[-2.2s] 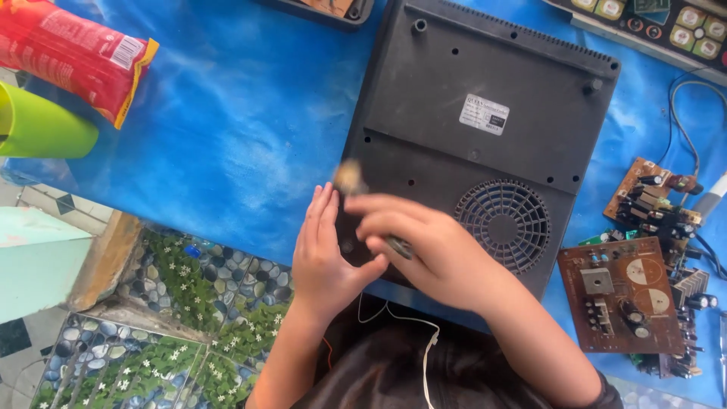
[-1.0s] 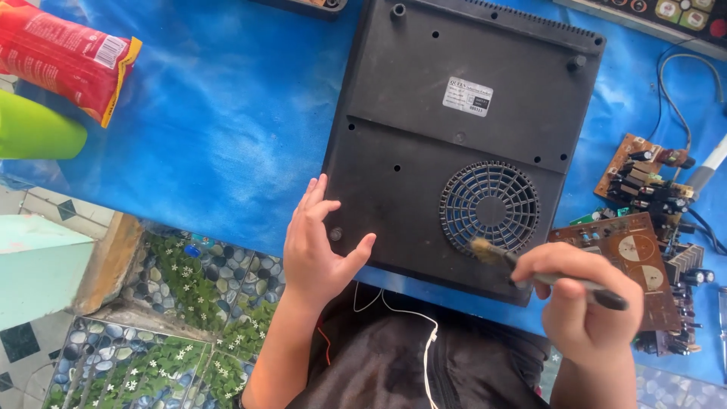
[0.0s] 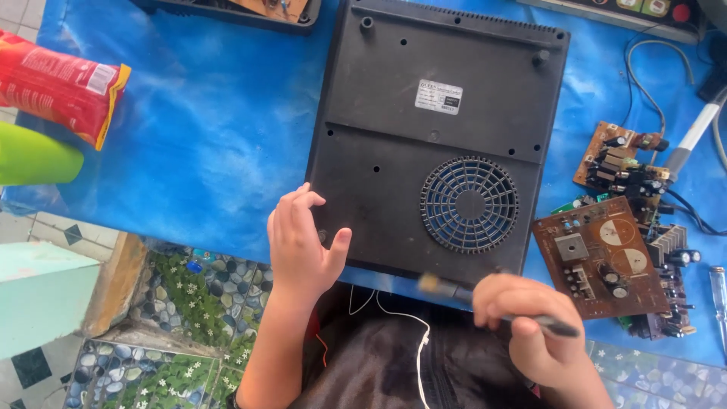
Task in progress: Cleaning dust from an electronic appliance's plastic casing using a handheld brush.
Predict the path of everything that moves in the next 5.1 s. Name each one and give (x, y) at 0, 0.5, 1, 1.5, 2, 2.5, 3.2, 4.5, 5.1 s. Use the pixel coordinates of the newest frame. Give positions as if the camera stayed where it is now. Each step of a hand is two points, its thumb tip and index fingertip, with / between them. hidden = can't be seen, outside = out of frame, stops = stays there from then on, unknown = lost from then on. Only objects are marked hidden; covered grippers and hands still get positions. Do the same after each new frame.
small paintbrush with dark handle: (494, 303) (514, 316) (567, 312) (601, 344) (589, 291) (587, 274) (617, 161) outside outside
left hand: (344, 228)/(321, 203) (339, 218)/(322, 205) (336, 217)/(321, 205) (334, 219)/(323, 203) (336, 220)/(328, 194) (340, 220)/(327, 181) stops
right hand: (511, 320)/(486, 310) (530, 337)/(509, 336) (601, 338)/(562, 331) (658, 335)/(601, 326) (613, 295)/(582, 297) (608, 264)/(591, 289) (650, 122)/(606, 148) outside outside

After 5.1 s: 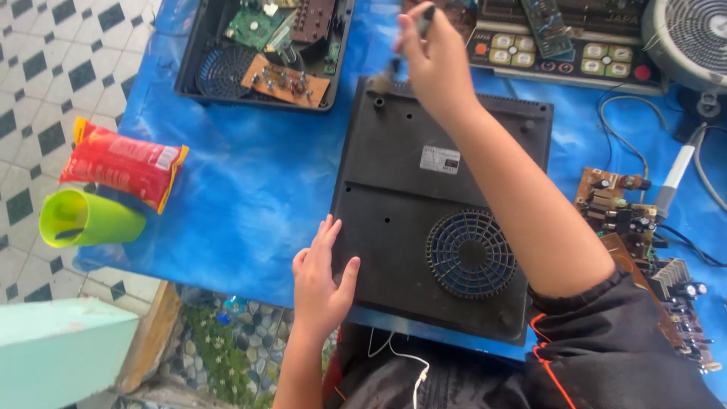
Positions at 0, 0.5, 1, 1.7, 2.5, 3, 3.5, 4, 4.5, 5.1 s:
small paintbrush with dark handle: (403, 51) (566, 48) (430, 60) (409, 75) (479, 81) (452, 66) (544, 65) (435, 67) (521, 67) (452, 67)
left hand: (354, 260)/(341, 226) (369, 266)/(348, 226) (367, 267)/(351, 233) (354, 269)/(349, 242) stops
right hand: (413, 18)/(412, 30) (557, 25)/(555, 30) (442, 35)/(432, 35) (406, 63)/(396, 59) (476, 73)/(467, 57) (478, 36)/(471, 35) (538, 52)/(533, 45) (457, 36)/(451, 39) (511, 56)/(508, 56) (483, 39)/(474, 40)

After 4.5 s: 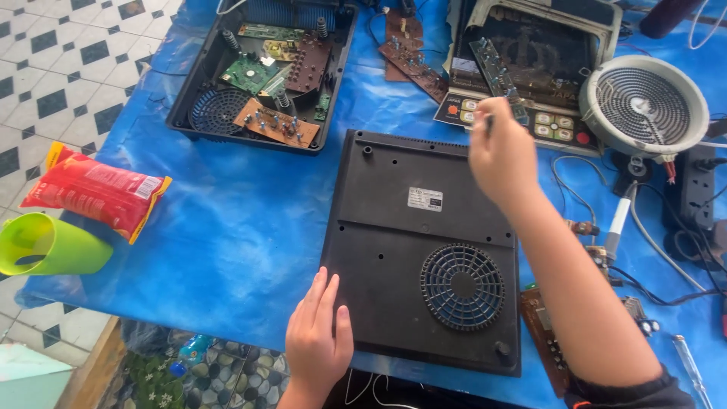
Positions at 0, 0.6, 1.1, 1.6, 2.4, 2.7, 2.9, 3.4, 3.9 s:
small paintbrush with dark handle: (488, 127) (431, 123) (418, 140) (500, 137) (506, 156) (355, 172) (445, 156) (379, 183) (532, 186)
right hand: (480, 117)/(478, 117) (457, 102)/(449, 102) (430, 120)/(424, 125) (491, 133)/(493, 131) (507, 141)/(502, 141) (369, 158)/(362, 162) (463, 141)/(459, 135) (378, 180)/(370, 173) (546, 171)/(538, 173)

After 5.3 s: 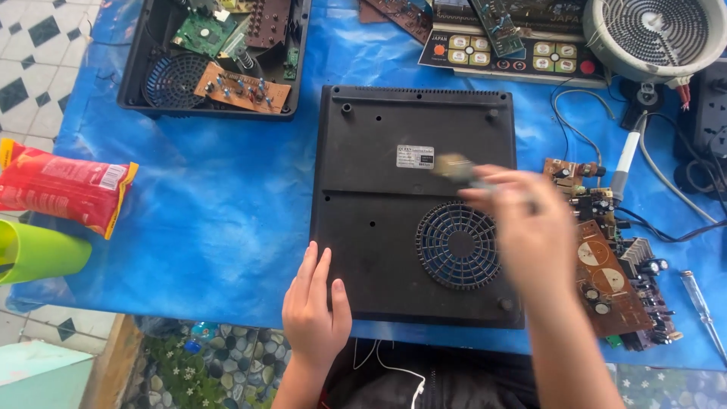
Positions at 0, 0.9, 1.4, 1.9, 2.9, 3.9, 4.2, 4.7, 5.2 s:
small paintbrush with dark handle: (484, 185) (536, 207) (400, 227) (341, 239) (477, 263) (519, 299) (339, 316) (517, 326) (517, 311)
left hand: (334, 280)/(328, 253) (334, 279)/(328, 253) (333, 280)/(327, 253) (336, 280)/(324, 256) (304, 288)/(294, 260) (297, 292)/(294, 263) (296, 291)/(298, 262) (299, 288)/(304, 261) (299, 288)/(308, 263)
right hand: (500, 187)/(480, 186) (514, 225)/(507, 199) (421, 232)/(409, 241) (341, 261)/(324, 249) (508, 265)/(484, 271) (526, 308)/(513, 306) (344, 347)/(329, 339) (548, 339)/(532, 333) (551, 303)/(538, 309)

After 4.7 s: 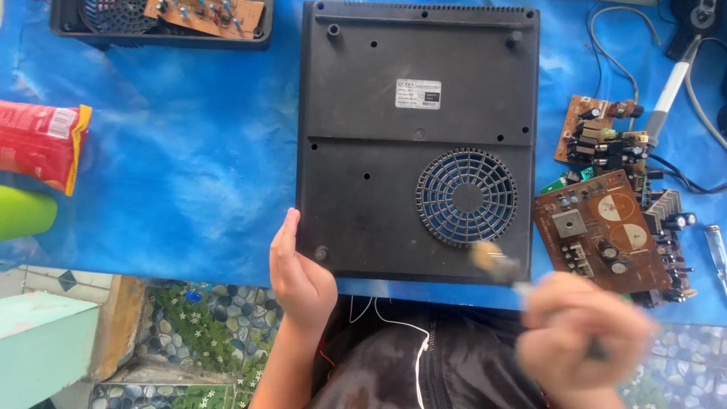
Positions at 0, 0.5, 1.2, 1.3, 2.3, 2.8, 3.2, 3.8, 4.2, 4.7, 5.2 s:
black plastic appliance casing with white label: (419, 135) (419, 135) (419, 135) (419, 135) (419, 135) (415, 152) (390, 210) (580, 150) (448, 165) (409, 149) (411, 150)
small paintbrush with dark handle: (532, 295) (534, 279) (379, 276) (379, 281) (568, 296) (514, 291) (434, 331) (471, 316) (502, 338) (558, 361) (527, 287)
left hand: (288, 248)/(292, 219) (289, 248)/(297, 221) (280, 250)/(292, 226) (283, 249)/(299, 226) (297, 240)/(292, 207) (300, 204)/(304, 191) (365, 406)/(360, 212) (466, 297)/(485, 269) (336, 283)/(361, 292) (387, 307)/(361, 281) (379, 300)/(359, 277)
right hand: (568, 312)/(548, 302) (577, 273)/(558, 277) (399, 317)/(393, 311) (400, 319)/(389, 311) (603, 291)/(570, 298) (491, 278)/(496, 261) (393, 367)/(433, 289) (477, 288)/(476, 266) (486, 368)/(487, 354) (612, 397)/(565, 391) (525, 289)/(498, 276)

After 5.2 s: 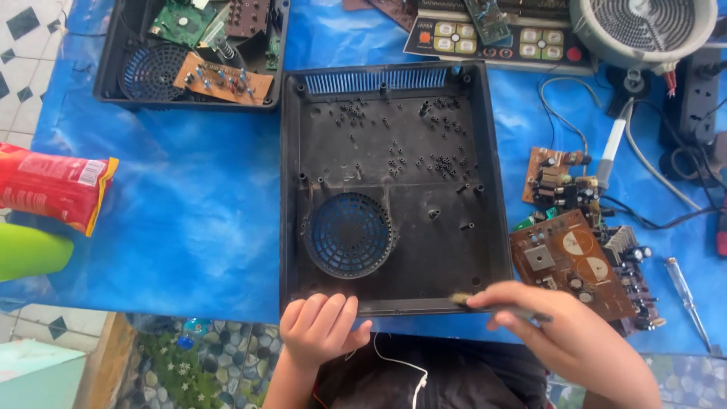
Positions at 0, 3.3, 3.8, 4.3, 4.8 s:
small paintbrush with dark handle: (500, 307) (458, 237) (438, 175) (350, 183) (289, 216)
left hand: (366, 320)/(349, 303) (347, 311)/(343, 298) (344, 308)/(344, 294) (342, 313)/(347, 292) (338, 313)/(349, 293)
right hand: (497, 308)/(474, 298) (465, 255)/(457, 251) (442, 204)/(433, 196) (347, 179)/(347, 183) (284, 221)/(270, 215)

